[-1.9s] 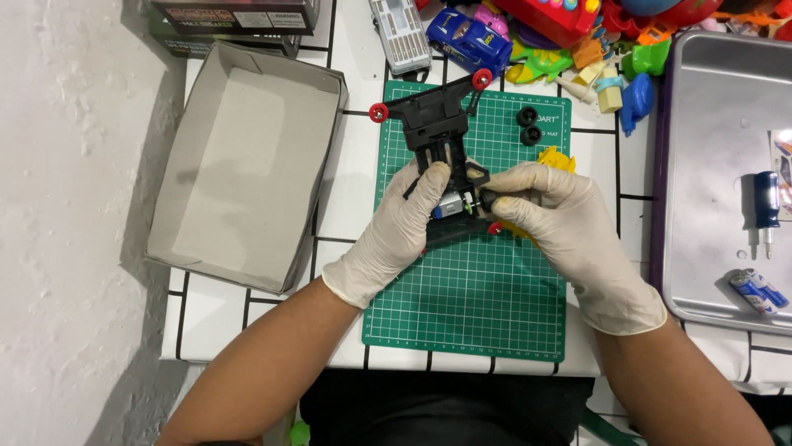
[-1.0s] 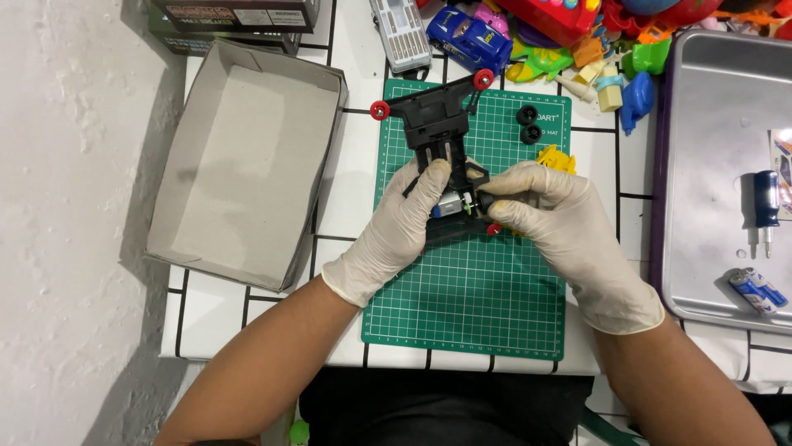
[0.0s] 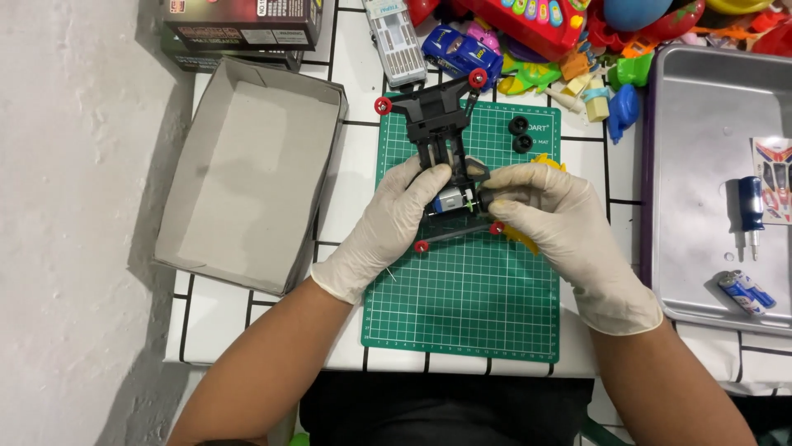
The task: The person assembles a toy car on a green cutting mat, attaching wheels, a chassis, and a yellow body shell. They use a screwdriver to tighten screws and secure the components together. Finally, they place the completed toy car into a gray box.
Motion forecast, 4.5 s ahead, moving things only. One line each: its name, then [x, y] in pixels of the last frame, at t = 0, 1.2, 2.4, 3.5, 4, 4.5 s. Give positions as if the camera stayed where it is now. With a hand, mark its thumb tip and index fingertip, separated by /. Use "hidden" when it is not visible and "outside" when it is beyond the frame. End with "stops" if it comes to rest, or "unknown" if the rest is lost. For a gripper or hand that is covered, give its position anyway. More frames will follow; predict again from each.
black toy car chassis with red rollers: [443, 161] [445, 165] [401, 134] [445, 164] [476, 212] [471, 214]
left hand: [460, 164]/[478, 153] [452, 164]/[487, 148] [397, 131]/[401, 102] [448, 156]/[471, 151] [479, 209]/[497, 193] [475, 212]/[488, 200]
right hand: [486, 210]/[484, 182] [507, 188]/[497, 178] [461, 246]/[453, 241] [523, 176]/[527, 160] [489, 187]/[501, 126] [485, 190]/[483, 140]

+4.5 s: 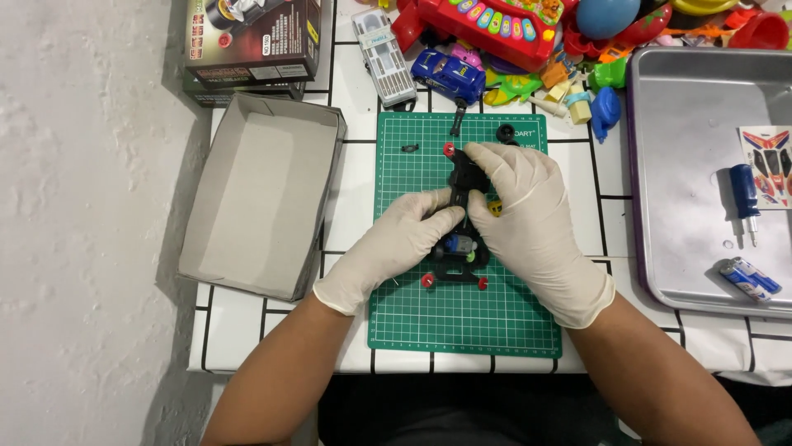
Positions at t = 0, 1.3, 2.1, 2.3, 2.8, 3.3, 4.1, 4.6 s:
black toy car chassis with red rollers: [464, 216] [450, 227] stops
left hand: [465, 211]/[479, 201] [395, 158]/[409, 130] [370, 178]/[334, 105] [376, 176]/[361, 118] [397, 160]/[407, 133] [410, 158]/[417, 141] [332, 164]/[353, 130] [333, 166]/[356, 132]
right hand: [477, 193]/[469, 146] [461, 202]/[447, 175] [466, 163]/[473, 164] [532, 137]/[536, 133] [516, 157]/[510, 137] [513, 159]/[508, 144] [387, 279]/[401, 264] [396, 268]/[404, 256]

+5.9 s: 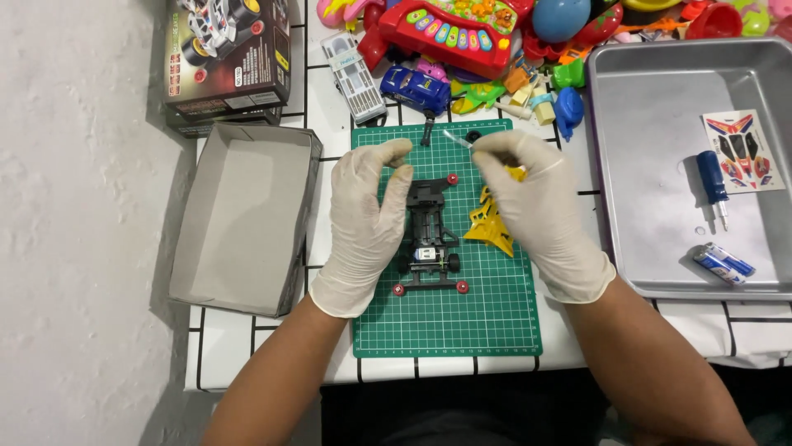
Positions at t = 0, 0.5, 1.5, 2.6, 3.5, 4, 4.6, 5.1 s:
thin metal axle: [459, 140] [539, 97] [425, 171] [420, 181] [433, 179] [456, 166] [497, 148] [504, 141]
small black wheel: hidden hidden [407, 179] [401, 182] [419, 184] [412, 175] [464, 164] [474, 163]
left hand: [406, 165]/[410, 149] [467, 170]/[489, 145] [416, 184]/[408, 158] [404, 183]/[412, 141] [428, 187]/[437, 154] [427, 179]/[427, 147] outside unknown
right hand: [473, 155]/[468, 142] [541, 112]/[542, 103] [453, 182]/[447, 170] [457, 191]/[439, 183] [456, 185]/[447, 187] [455, 169]/[458, 152] [496, 141]/[488, 147] [495, 139]/[500, 137]

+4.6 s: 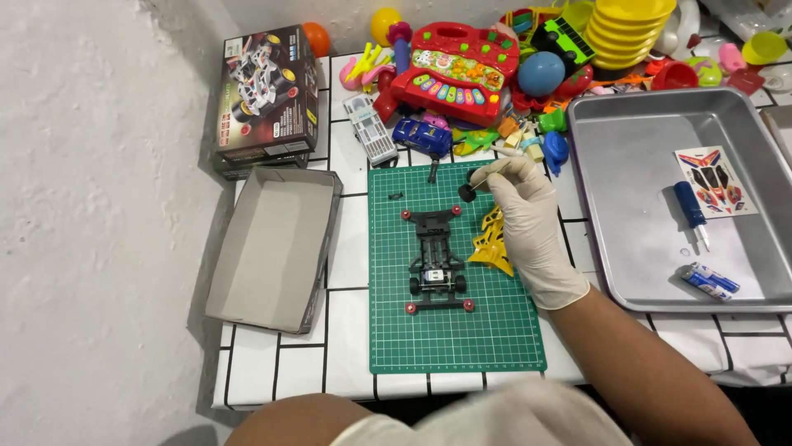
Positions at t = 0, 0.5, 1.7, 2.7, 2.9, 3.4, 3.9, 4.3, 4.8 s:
black toy car chassis with red rollers: [434, 258] [434, 258] [434, 258] [434, 258] [434, 258] [439, 252] [417, 225] stops
thin metal axle: [490, 176] [496, 170] [498, 170] [504, 157] [506, 157] [466, 175] [461, 189] [449, 194] [448, 193]
small black wheel: [467, 193] [475, 194] [477, 195] [503, 186] [508, 185] [487, 188] [486, 190] [480, 199] [476, 197]
left hand: [484, 443]/[522, 421] outside outside [403, 186]/[421, 194] [413, 197]/[405, 206] [425, 240]/[416, 222] [402, 214]/[389, 193] [402, 209]/[395, 195] [402, 210]/[397, 194]
right hand: [492, 173]/[485, 178] [491, 173]/[495, 171] [492, 171]/[496, 170] [500, 177]/[496, 163] [500, 192]/[494, 159] [478, 201]/[473, 170] [483, 198]/[468, 178] [474, 206]/[460, 188] [471, 204]/[458, 186]

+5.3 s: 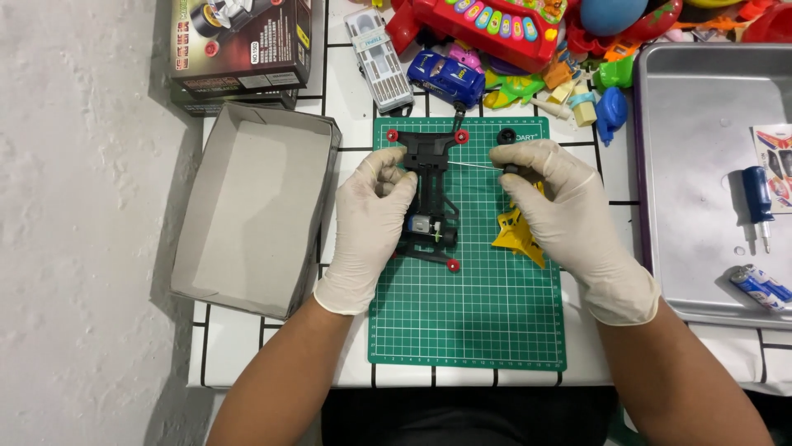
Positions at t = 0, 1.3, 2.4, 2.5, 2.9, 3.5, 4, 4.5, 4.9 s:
black toy car chassis with red rollers: [428, 198] [452, 205] [472, 204] [482, 200] [635, 125] [526, 174] [502, 184] [490, 186] [491, 185]
thin metal axle: [473, 165] [465, 168] hidden hidden hidden hidden [482, 147] [465, 153] [465, 154]
small black wheel: [512, 170] [490, 165] [505, 157] [516, 151] [692, 95] [566, 125] [537, 137] [530, 146] [529, 145]
small black wheel: [506, 136] [506, 136] hidden hidden [505, 140] [449, 133] [445, 151] stops
left hand: [412, 179]/[407, 157] [447, 183]/[446, 168] [466, 181]/[462, 160] [477, 175]/[472, 153] [508, 147]/[508, 111] [465, 154]/[452, 118] [440, 154]/[446, 141] [450, 165]/[437, 161] [453, 167]/[438, 162]
right hand: [502, 180]/[492, 151] [493, 173]/[492, 152] [484, 181]/[506, 144] [494, 171]/[517, 139] [661, 106]/[689, 93] [540, 141]/[561, 122] [518, 153]/[538, 134] [508, 161]/[536, 147] [507, 161]/[533, 149]

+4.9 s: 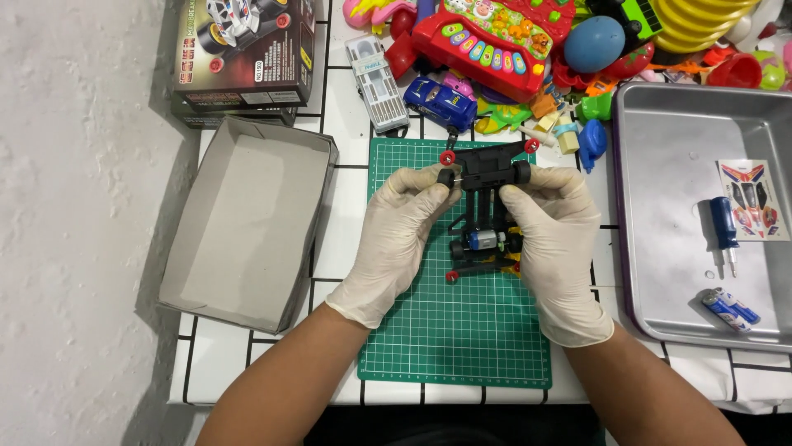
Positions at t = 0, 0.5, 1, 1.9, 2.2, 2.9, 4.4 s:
black toy car chassis with red rollers: [485, 208] [485, 208] [486, 210] [484, 213] [482, 210] [479, 216] [466, 220]
small black wheel: [521, 172] [519, 175] [518, 175] [514, 176] [515, 173] [515, 178] [497, 191]
left hand: [450, 190]/[436, 184] [456, 191]/[444, 188] [456, 194]/[444, 192] [454, 197]/[442, 194] [456, 191]/[441, 180] [472, 210]/[475, 198] [463, 210]/[459, 201]
right hand: [501, 186]/[525, 175] [501, 189]/[524, 180] [499, 191]/[521, 181] [496, 192]/[516, 181] [495, 187]/[517, 175] [502, 189]/[554, 175] [520, 199]/[515, 152]

